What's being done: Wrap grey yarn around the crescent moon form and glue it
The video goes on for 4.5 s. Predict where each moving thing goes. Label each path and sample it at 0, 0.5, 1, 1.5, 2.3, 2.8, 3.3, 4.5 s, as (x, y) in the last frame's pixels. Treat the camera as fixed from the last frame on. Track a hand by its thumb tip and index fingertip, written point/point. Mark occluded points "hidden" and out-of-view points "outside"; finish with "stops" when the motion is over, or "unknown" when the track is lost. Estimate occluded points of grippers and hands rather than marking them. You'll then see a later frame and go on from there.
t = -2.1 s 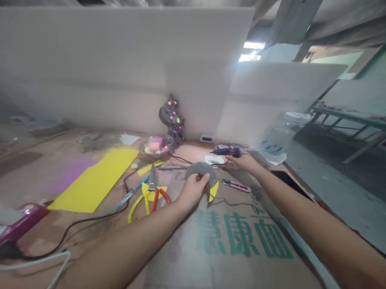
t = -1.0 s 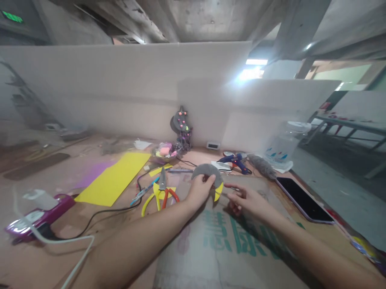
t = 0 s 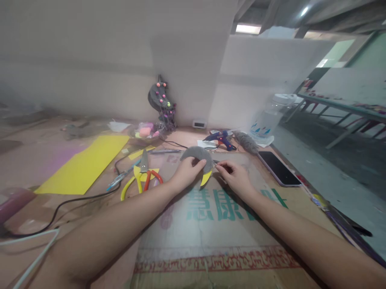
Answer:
yellow crescent wrapped in grey yarn: (201, 154) (206, 157) (208, 155) (208, 151) (209, 151) (209, 151) (210, 152) (210, 158)
left hand: (206, 160)/(205, 166) (209, 163)/(208, 167) (215, 174)/(207, 167) (208, 171)/(210, 159) (209, 170)/(211, 159) (209, 171)/(211, 160) (210, 172)/(211, 163) (211, 165)/(211, 170)
right hand: (218, 166)/(216, 168) (217, 167)/(214, 171) (218, 163)/(219, 172) (214, 172)/(213, 171) (214, 169)/(214, 172) (216, 167)/(215, 171) (215, 170)/(215, 173) (215, 170)/(217, 178)

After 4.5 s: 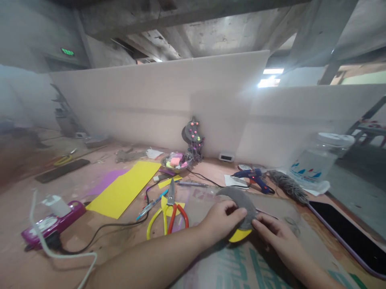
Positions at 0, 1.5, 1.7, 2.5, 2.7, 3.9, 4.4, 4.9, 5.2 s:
yellow crescent wrapped in grey yarn: (242, 201) (237, 199) (234, 198) (235, 198) (232, 195) (231, 195) (234, 200) (221, 187) (222, 186)
left hand: (244, 211)/(245, 218) (239, 205)/(235, 214) (239, 204)/(234, 213) (238, 203)/(234, 213) (236, 201)/(232, 213) (236, 201)/(228, 214) (239, 204)/(232, 219) (226, 190)/(224, 204) (227, 190)/(224, 206)

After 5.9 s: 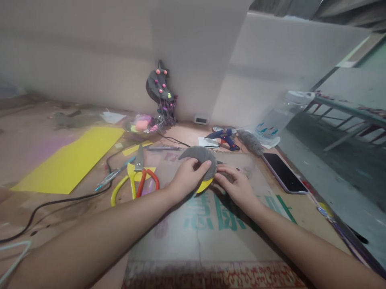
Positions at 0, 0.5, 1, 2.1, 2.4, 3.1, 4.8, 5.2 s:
right hand: (215, 174)/(212, 172) (215, 176)/(212, 179) (237, 158)/(239, 164) (225, 172)/(224, 170) (226, 171)/(227, 174) (222, 170)/(216, 168) (228, 172)/(223, 168) (226, 173)/(220, 168)

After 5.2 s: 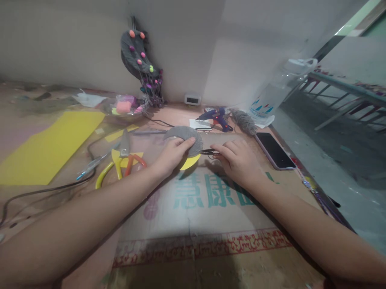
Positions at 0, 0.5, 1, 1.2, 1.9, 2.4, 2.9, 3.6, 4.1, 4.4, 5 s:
yellow crescent wrapped in grey yarn: (191, 136) (191, 136) (192, 136) (192, 136) (196, 138) (204, 133) (206, 132) (196, 139) (193, 137) (194, 137) (196, 137)
pink thread snips: (212, 152) (211, 153) (223, 140) (220, 143) (220, 143) (220, 143) (220, 143) (220, 143) (217, 144) (235, 131) (218, 161)
left hand: (196, 140)/(192, 150) (197, 139)/(190, 152) (197, 139)/(190, 151) (196, 140)/(189, 152) (203, 146)/(191, 160) (206, 156)/(200, 161) (204, 150)/(204, 158) (204, 148)/(199, 158) (204, 147)/(200, 150) (202, 146)/(200, 150) (203, 145)/(200, 154)
right hand: (216, 154)/(211, 149) (216, 154)/(211, 150) (223, 145)/(217, 133) (223, 143)/(219, 130) (206, 157)/(207, 160) (212, 153)/(212, 156) (214, 150)/(214, 157) (216, 146)/(211, 147) (220, 146)/(215, 142) (238, 131)/(230, 127) (203, 160)/(207, 166)

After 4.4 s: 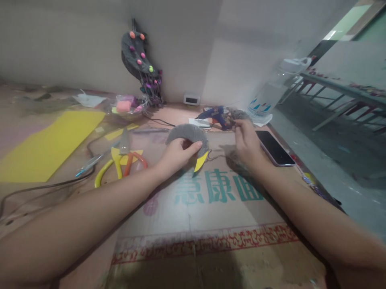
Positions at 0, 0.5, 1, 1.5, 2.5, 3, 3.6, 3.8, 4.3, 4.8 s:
pink thread snips: (234, 126) (218, 154) (219, 150) (212, 154) (212, 155) stops
left hand: (202, 142)/(200, 147) (203, 141)/(200, 151) (198, 137)/(195, 152) (198, 139)/(195, 155) (200, 140)/(198, 155) (199, 141)/(197, 156) stops
right hand: (237, 126)/(230, 123) (203, 155)/(207, 162) (218, 155)/(213, 155) (213, 160)/(209, 151) (212, 160)/(211, 156) (212, 160)/(211, 159) stops

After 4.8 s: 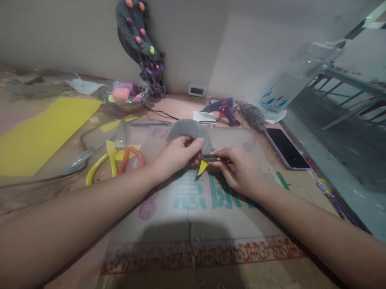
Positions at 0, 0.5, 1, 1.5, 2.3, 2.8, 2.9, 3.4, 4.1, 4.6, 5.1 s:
yellow crescent wrapped in grey yarn: (197, 131) (198, 132) (196, 130) (201, 126) (204, 125) (205, 127) stops
pink thread snips: (216, 158) (216, 159) (226, 162) (232, 165) (221, 152) (218, 156) (218, 156) (218, 157) (217, 156) (219, 154) (217, 158)
left hand: (204, 139)/(199, 157) (204, 140)/(199, 157) (204, 137)/(200, 153) (214, 140)/(203, 136) (208, 137)/(204, 130) (208, 140)/(206, 131) (208, 140)/(206, 131) (209, 140)/(206, 132) (209, 141)/(209, 131) (208, 139)/(207, 131) (208, 141)/(211, 130)
right hand: (216, 164)/(215, 159) (215, 163)/(215, 160) (211, 172)/(217, 155) (219, 163)/(218, 163) (222, 156)/(215, 149) (217, 159)/(211, 153) (216, 159)/(211, 154) (216, 159)/(211, 156) (216, 160)/(211, 157) (219, 158)/(213, 154) (217, 161)/(211, 156)

